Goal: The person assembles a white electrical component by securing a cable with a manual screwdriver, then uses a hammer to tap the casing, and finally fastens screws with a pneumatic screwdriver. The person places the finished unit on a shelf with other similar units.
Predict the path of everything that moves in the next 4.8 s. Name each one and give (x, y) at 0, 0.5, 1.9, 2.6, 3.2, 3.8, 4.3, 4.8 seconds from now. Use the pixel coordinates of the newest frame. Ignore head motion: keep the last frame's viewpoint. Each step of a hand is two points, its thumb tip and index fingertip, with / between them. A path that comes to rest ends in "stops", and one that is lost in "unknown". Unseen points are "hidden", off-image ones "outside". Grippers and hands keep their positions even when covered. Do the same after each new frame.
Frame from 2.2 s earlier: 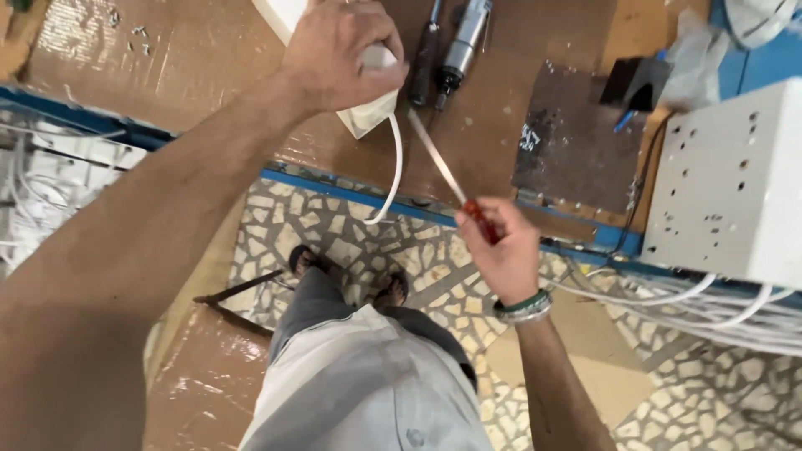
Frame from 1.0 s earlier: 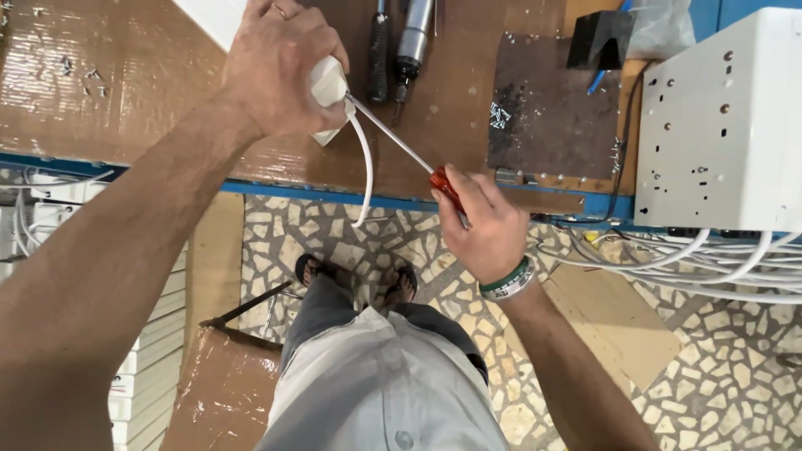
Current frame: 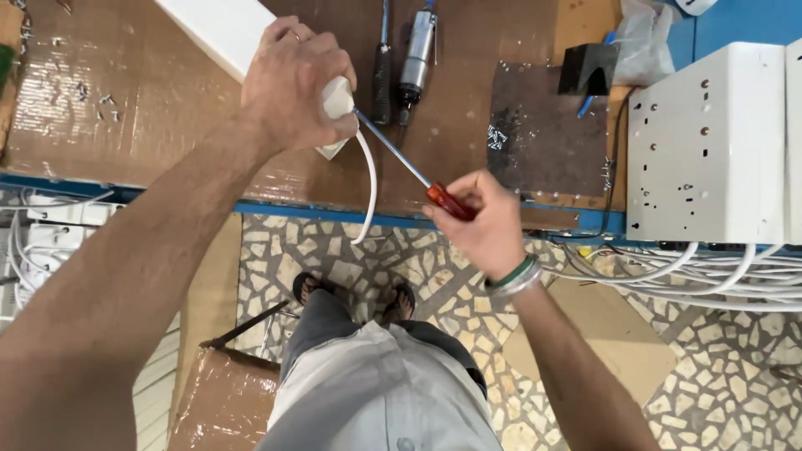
red-handled screwdriver: (420, 175) (422, 171) (429, 166) (430, 164) (432, 162) (436, 153) (444, 156) (442, 148)
white box unit with cable and end cap: (251, 48) (247, 46) (264, 56) (271, 57) (264, 51) (275, 42) (275, 47) (274, 51)
left hand: (342, 112)/(341, 90) (344, 112)/(344, 88) (350, 113)/(351, 86) (356, 110)/(355, 84) (360, 110)/(357, 85) (367, 104)/(368, 79) (363, 103)/(364, 80) unknown
right hand: (436, 202)/(449, 193) (441, 195)/(447, 179) (451, 193)/(454, 177) (450, 196)/(446, 185) (451, 183)/(460, 175) (459, 190)/(456, 166) (462, 179)/(461, 166) (469, 173)/(469, 165)

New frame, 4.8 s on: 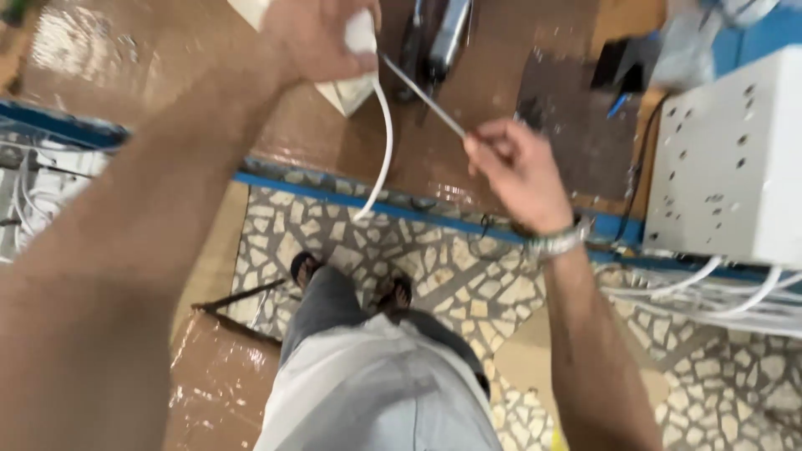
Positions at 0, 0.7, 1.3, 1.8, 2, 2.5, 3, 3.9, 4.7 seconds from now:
red-handled screwdriver: (446, 119) (418, 170) (410, 166) (405, 155) (407, 164) (407, 150) (402, 176) (409, 183) (386, 147)
white box unit with cable and end cap: (288, 12) (287, 14) outside outside outside (302, 13) (294, 3) (301, 33) (235, 13)
right hand: (472, 147)/(473, 140) (429, 198)/(437, 188) (422, 185)/(427, 187) (426, 186)/(426, 171) (420, 197)/(423, 185) (427, 183)/(428, 166) (421, 205)/(425, 198) (419, 206)/(441, 196) (408, 176)/(412, 164)

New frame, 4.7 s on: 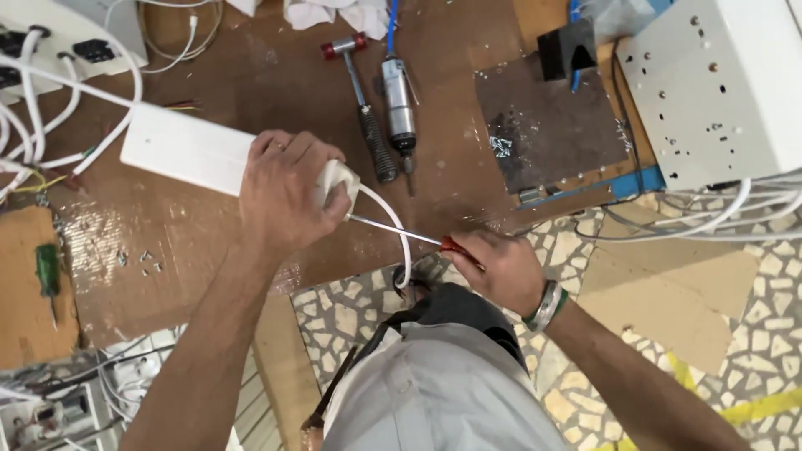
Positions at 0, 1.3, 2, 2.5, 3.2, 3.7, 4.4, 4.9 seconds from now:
red-handled screwdriver: (421, 238) (434, 231) (438, 255) (480, 239) (500, 164) hidden hidden hidden
white box unit with cable and end cap: (232, 163) (251, 148) (265, 144) (283, 132) (283, 132) (289, 124) (293, 150) (157, 221)
left hand: (340, 187)/(337, 166) (358, 168)/(352, 158) (351, 182)/(349, 163) (311, 330)/(319, 315) (482, 288)/(459, 271) outside (215, 379)/(212, 356) (168, 438)/(197, 384)
right hand: (450, 252)/(449, 238) (460, 256)/(465, 229) (452, 257)/(453, 263) (496, 254)/(494, 244) (436, 239)/(429, 175) (335, 181)/(326, 83) (305, 192)/(310, 120) (222, 251)/(180, 241)

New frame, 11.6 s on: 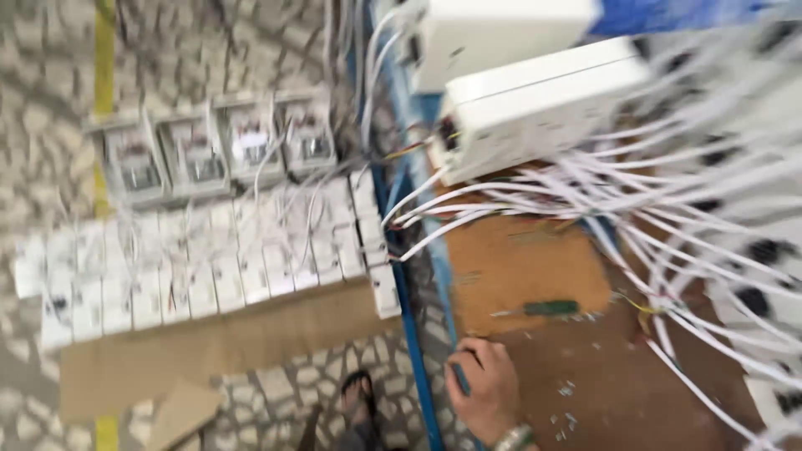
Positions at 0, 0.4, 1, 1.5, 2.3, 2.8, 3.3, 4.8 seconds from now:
white box unit with cable and seam: (541, 110) (541, 110) (573, 52) (559, 47) outside outside outside outside
right hand: (450, 369)/(449, 362) (466, 403)/(471, 387) (522, 412)/(533, 405) (543, 426)/(546, 420) outside outside outside outside

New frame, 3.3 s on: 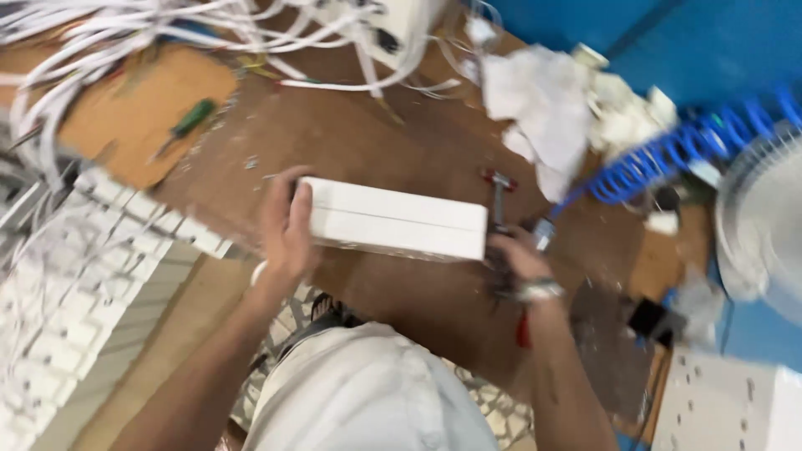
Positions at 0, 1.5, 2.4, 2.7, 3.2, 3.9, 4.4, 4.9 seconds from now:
white box unit with cable and seam: (395, 223) (306, 143) (394, 199) (403, 186) (396, 208) (406, 216) (398, 220) (403, 216)
red-tipped mallet hammer: (497, 228) (456, 195) (551, 226) (553, 219) (491, 209) (500, 201) (495, 201) (499, 193)
green-handled screwdriver: (183, 128) (183, 128) (183, 128) (183, 128) (183, 128) (227, 75) (487, 172) (504, 185)
left hand: (315, 197)/(318, 171) (311, 187)/(321, 169) (457, 255)/(451, 201) (449, 236)/(448, 196) (450, 262)/(446, 201) (229, 99)/(222, 84) (498, 196)/(502, 194) (524, 203)/(501, 216)
right hand: (489, 240)/(496, 234) (482, 226)/(485, 213) (583, 272)/(569, 230) (564, 276)/(551, 234) (466, 273)/(492, 208) (474, 269)/(503, 225) (459, 275)/(479, 222) (460, 272)/(478, 230)

